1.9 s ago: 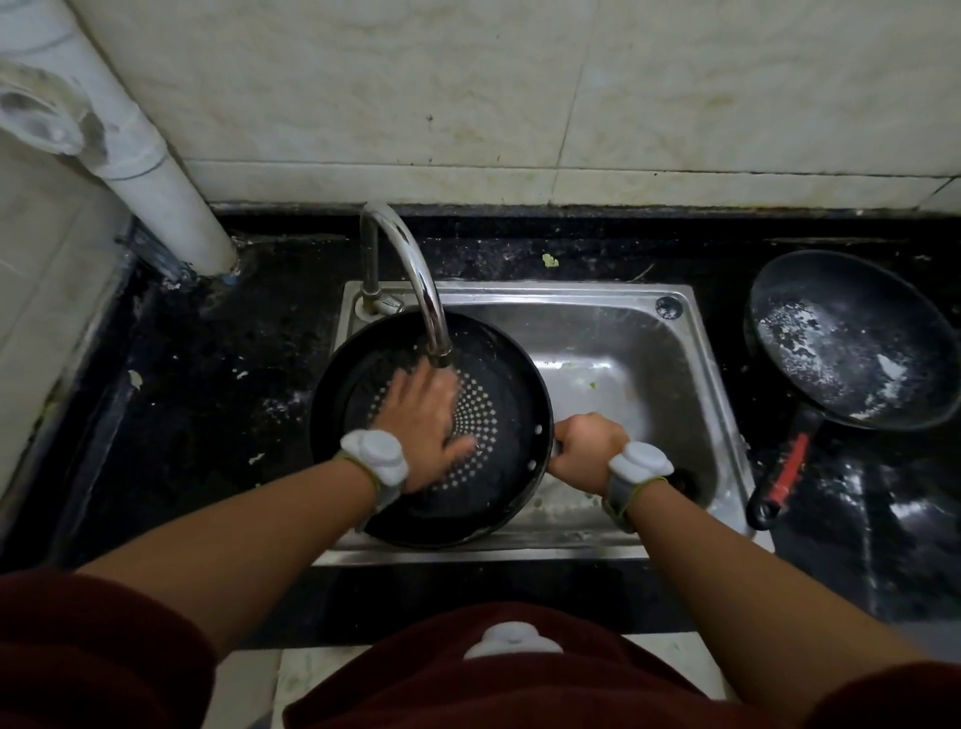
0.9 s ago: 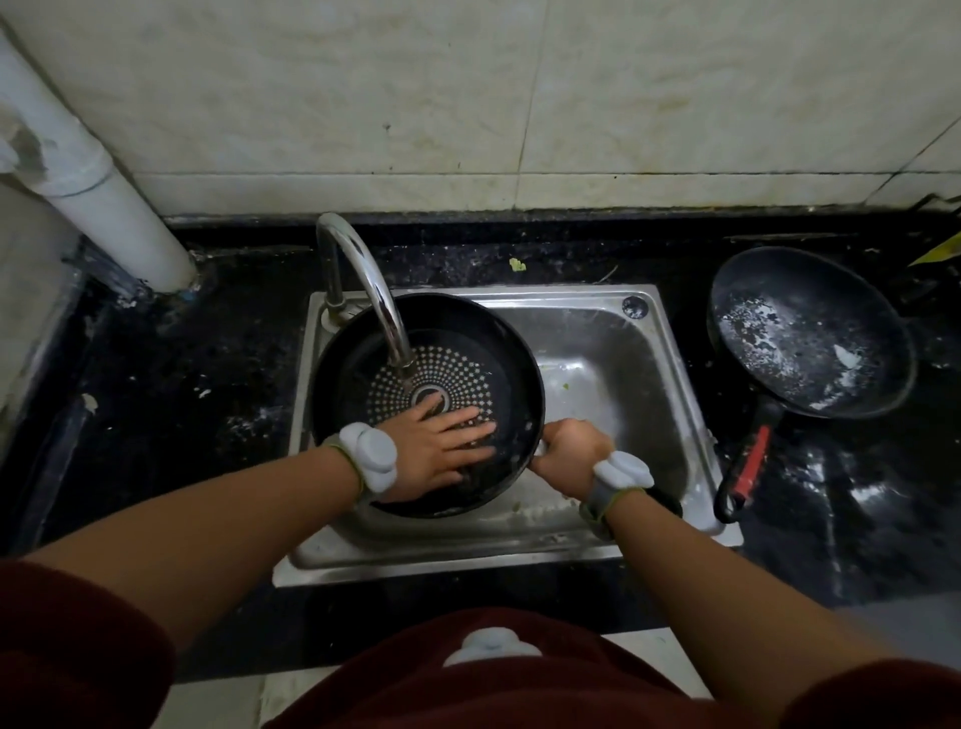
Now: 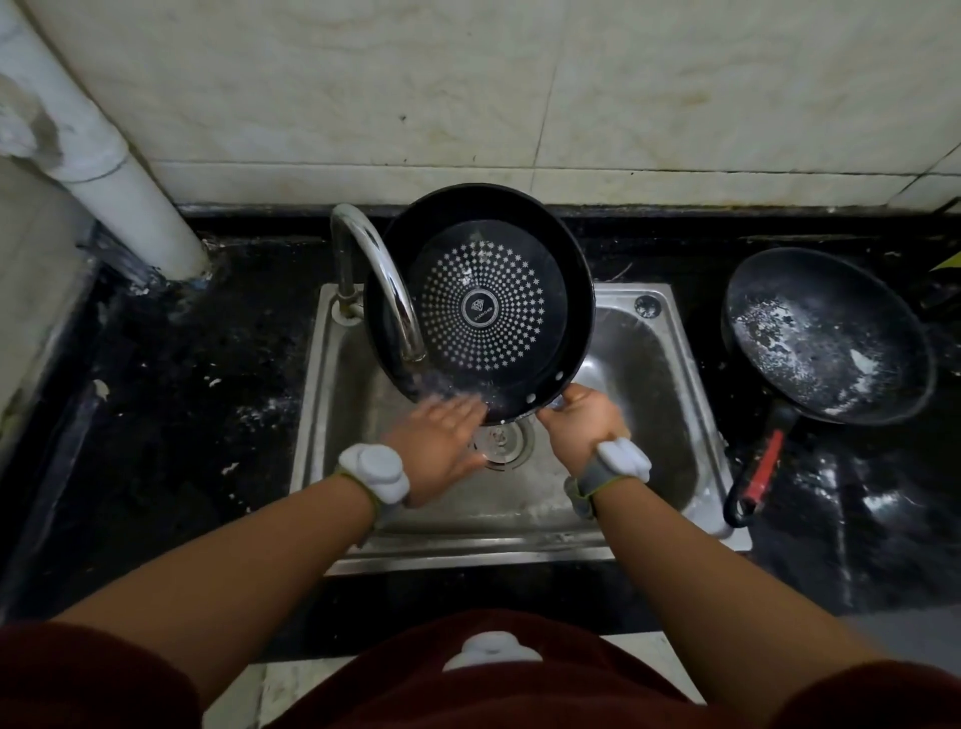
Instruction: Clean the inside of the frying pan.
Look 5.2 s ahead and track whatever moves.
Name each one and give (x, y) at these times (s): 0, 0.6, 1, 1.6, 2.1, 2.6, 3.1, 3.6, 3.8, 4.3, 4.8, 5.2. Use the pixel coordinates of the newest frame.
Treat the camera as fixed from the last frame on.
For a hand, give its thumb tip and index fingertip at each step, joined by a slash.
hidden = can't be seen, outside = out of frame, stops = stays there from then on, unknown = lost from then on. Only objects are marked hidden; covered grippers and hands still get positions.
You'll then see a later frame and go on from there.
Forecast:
red frying pan with dotted black interior: (479, 304) (483, 291) (479, 299) (461, 317) (432, 360) (418, 363) (418, 381) (404, 428) (398, 439) (384, 450) (414, 436) (440, 441)
left hand: (489, 452)/(482, 396) (438, 412)/(428, 391) (426, 427)/(435, 371) (427, 386)/(434, 390) (398, 449)/(387, 414) (379, 444)/(368, 409) (373, 466)/(364, 424) (368, 510)/(359, 480) (361, 520)/(346, 489) (351, 537)/(333, 504) (393, 518)/(394, 509) (434, 478)/(436, 484)
right hand: (540, 400)/(539, 404) (524, 399)/(534, 417) (534, 393)/(534, 417) (534, 381)/(531, 421) (522, 404)/(519, 438) (486, 460)/(483, 423) (476, 438)/(474, 416) (493, 456)/(485, 418) (452, 488)/(440, 428) (461, 423)/(421, 390) (495, 418)/(511, 388) (519, 428)/(553, 456)

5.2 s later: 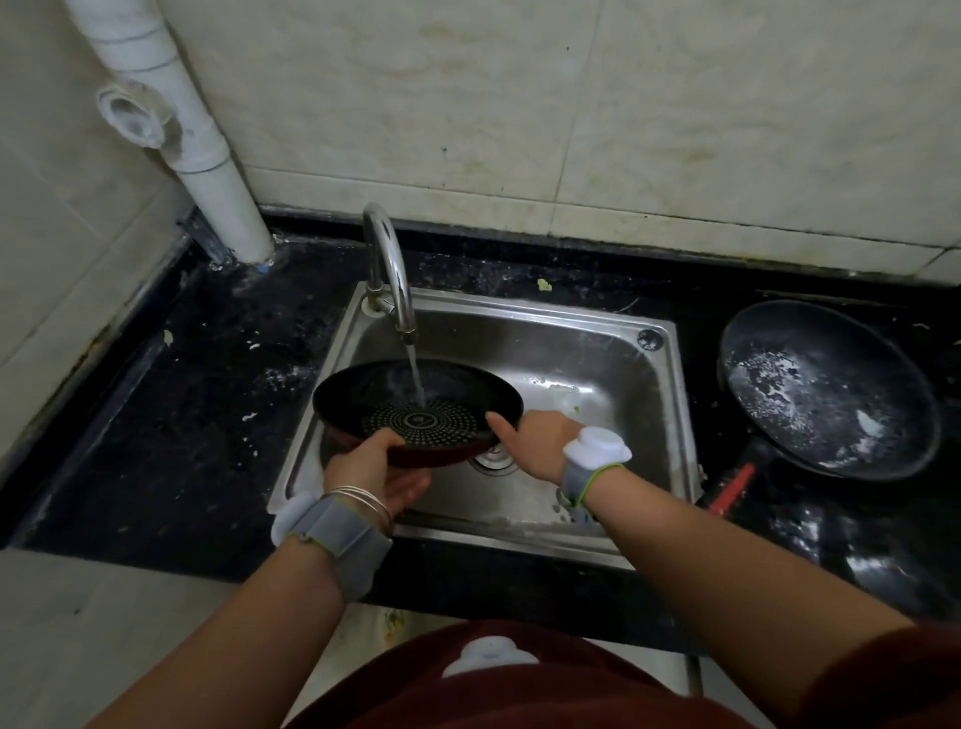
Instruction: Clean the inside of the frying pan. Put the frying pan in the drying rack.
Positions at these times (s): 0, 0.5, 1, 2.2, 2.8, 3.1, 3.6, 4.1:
red frying pan with dotted black interior: (419, 412) (484, 428) (510, 371) (536, 366) (878, 324) outside outside outside
left hand: (406, 441)/(407, 447) (372, 387)/(380, 395) (391, 314)/(397, 330) (413, 361)/(420, 369) (771, 286)/(748, 302) outside/(959, 291) outside outside
right hand: (491, 413)/(522, 449) (555, 447)/(586, 470) (552, 446)/(561, 458) (550, 465)/(552, 481) (907, 486)/(931, 553) outside outside outside

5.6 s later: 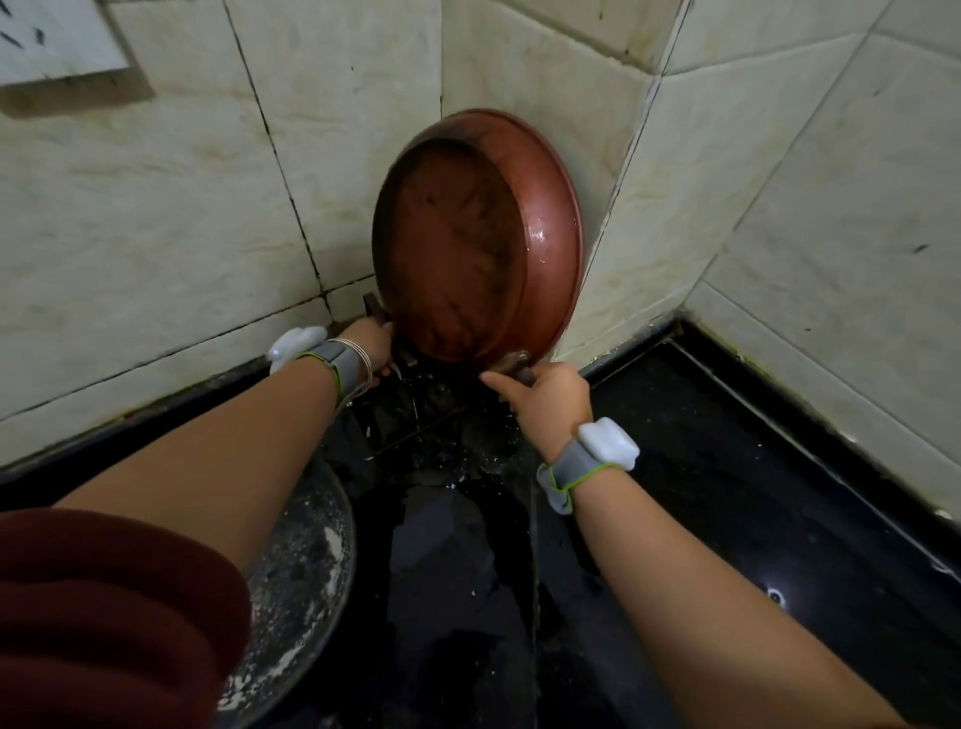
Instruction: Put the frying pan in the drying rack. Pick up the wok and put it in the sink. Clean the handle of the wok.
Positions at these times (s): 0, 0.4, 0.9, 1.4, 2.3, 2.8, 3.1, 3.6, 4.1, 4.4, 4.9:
red frying pan with dotted black interior: (478, 243) (451, 306) (461, 313) (488, 278) (488, 278) (488, 278) (488, 278) (488, 278) hidden hidden hidden
black wok with red-and-black handle: (285, 594) (285, 594) (285, 594) (285, 594) (252, 548) outside outside outside outside outside outside
black metal drying rack: (398, 376) (393, 375) (397, 366) (402, 349) stops
left hand: (389, 325)/(393, 349) (386, 327)/(382, 346) (384, 330)/(368, 342) (136, 622)/(133, 610) outside outside outside outside outside outside outside
right hand: (483, 372)/(502, 400) (467, 401)/(492, 423) (484, 424)/(519, 413) (331, 633)/(339, 660) outside outside outside outside outside outside outside

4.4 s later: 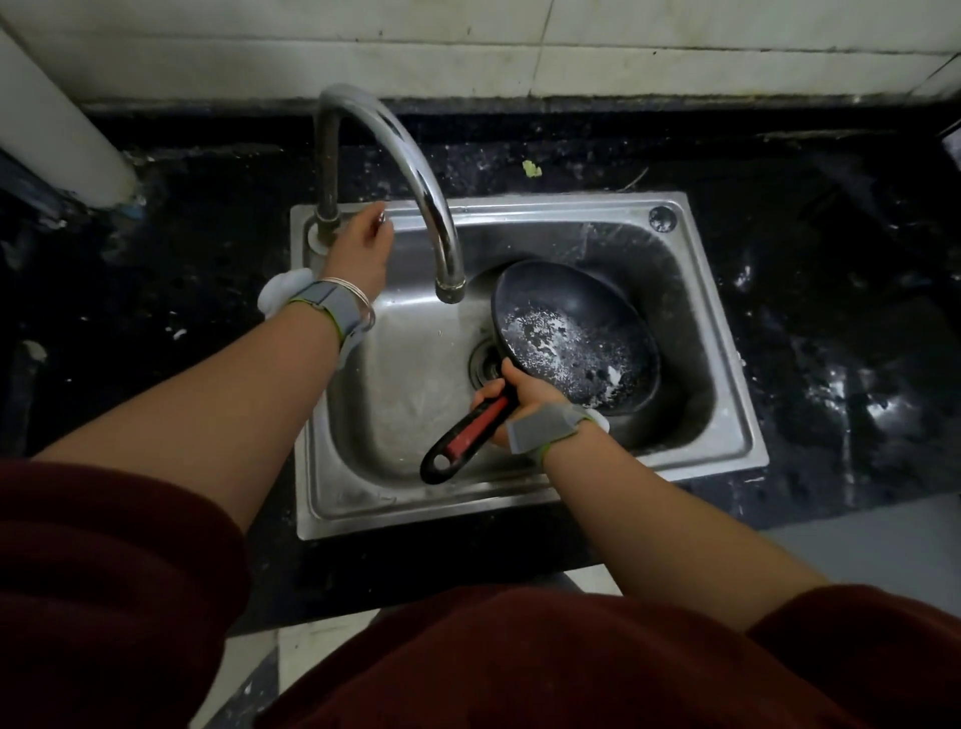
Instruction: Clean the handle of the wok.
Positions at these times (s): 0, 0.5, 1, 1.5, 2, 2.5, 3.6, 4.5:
chrome faucet handle: (375, 221) (362, 231) stops
left hand: (389, 221)/(387, 209) (378, 234)/(380, 228) (376, 244)/(374, 235) (377, 222)/(380, 226) (379, 235)/(380, 223) (377, 241)/(372, 232) (380, 233)/(381, 229) (459, 322)/(402, 307)
right hand: (494, 358)/(499, 381) (495, 358)/(499, 381) (493, 359)/(498, 382) (494, 359)/(499, 381) (494, 360)/(500, 382) (496, 360)/(504, 383) (497, 353)/(501, 373) (488, 299)/(468, 309)

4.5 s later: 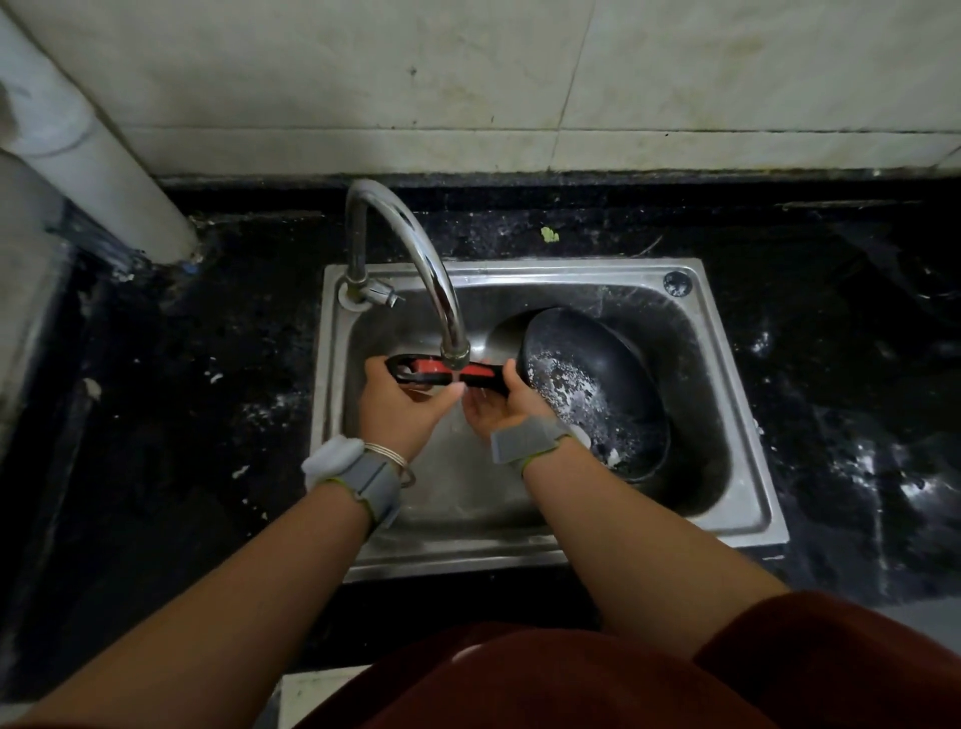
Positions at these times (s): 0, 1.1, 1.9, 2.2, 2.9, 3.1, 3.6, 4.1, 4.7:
black wok with red-and-black handle: (593, 392) (605, 398) (612, 405) (607, 411) (543, 390) (545, 393) (626, 367) (615, 365) (615, 375)
left hand: (466, 382)/(415, 364) (461, 358)/(450, 378) (495, 376)/(453, 382) (488, 393)/(454, 433) (400, 384)/(409, 442) (418, 397)/(420, 440) (524, 376)/(501, 401) (466, 427)/(463, 403) (441, 406)/(442, 368)
right hand: (500, 356)/(480, 366) (519, 364)/(508, 382) (518, 375)/(499, 395) (533, 392)/(488, 408) (424, 377)/(446, 419) (476, 372)/(466, 415) (516, 374)/(540, 380) (487, 381)/(494, 383) (489, 380)/(504, 348)

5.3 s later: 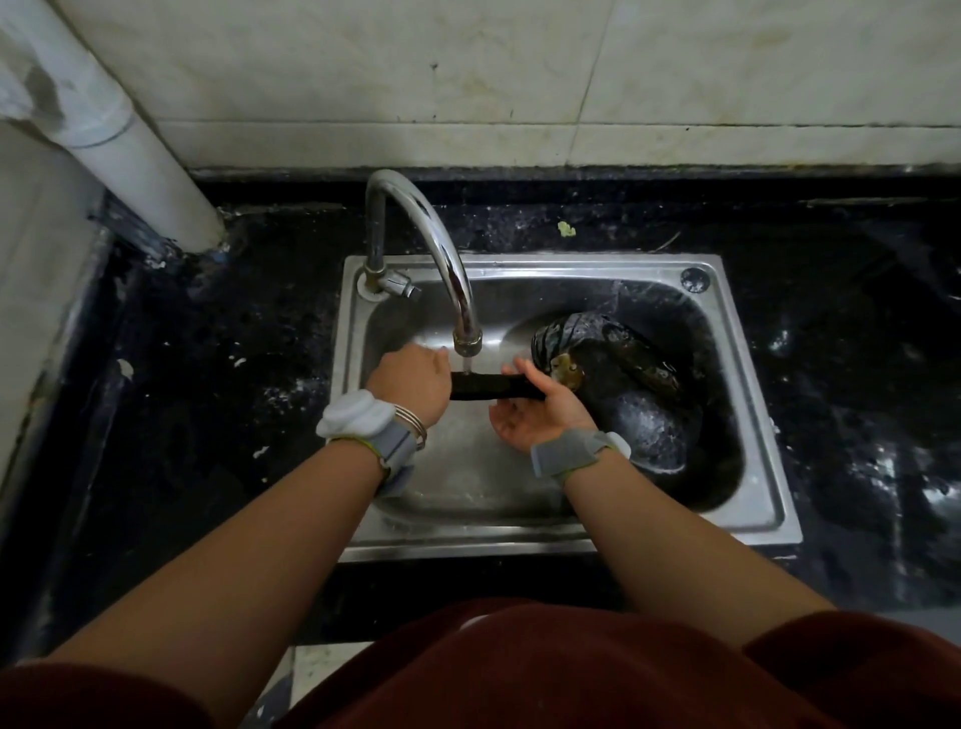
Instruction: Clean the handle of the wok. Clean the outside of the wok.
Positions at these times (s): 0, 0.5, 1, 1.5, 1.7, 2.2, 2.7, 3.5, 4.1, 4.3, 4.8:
black wok with red-and-black handle: (619, 388) (626, 393) (623, 391) (578, 368) (516, 373) (491, 391) (491, 392) (515, 411) (522, 378) (521, 377) (509, 382)
left hand: (441, 347)/(432, 382) (507, 372)/(470, 417) (503, 378)/(485, 424) (413, 402)/(414, 422) (431, 356)/(447, 359) (464, 304)/(472, 285) (464, 312)/(475, 302) (464, 317)/(472, 304) (463, 316)/(467, 299) (467, 319)/(469, 300) (464, 322)/(463, 307)
right hand: (511, 361)/(505, 361) (571, 362)/(514, 378) (556, 368)/(523, 376) (521, 375)/(519, 379) (503, 404)/(500, 406) (478, 442)/(486, 444) (485, 435)/(482, 460) (549, 502)/(555, 508) (566, 491)/(574, 493) (569, 492)/(576, 496) (563, 498)/(569, 500)

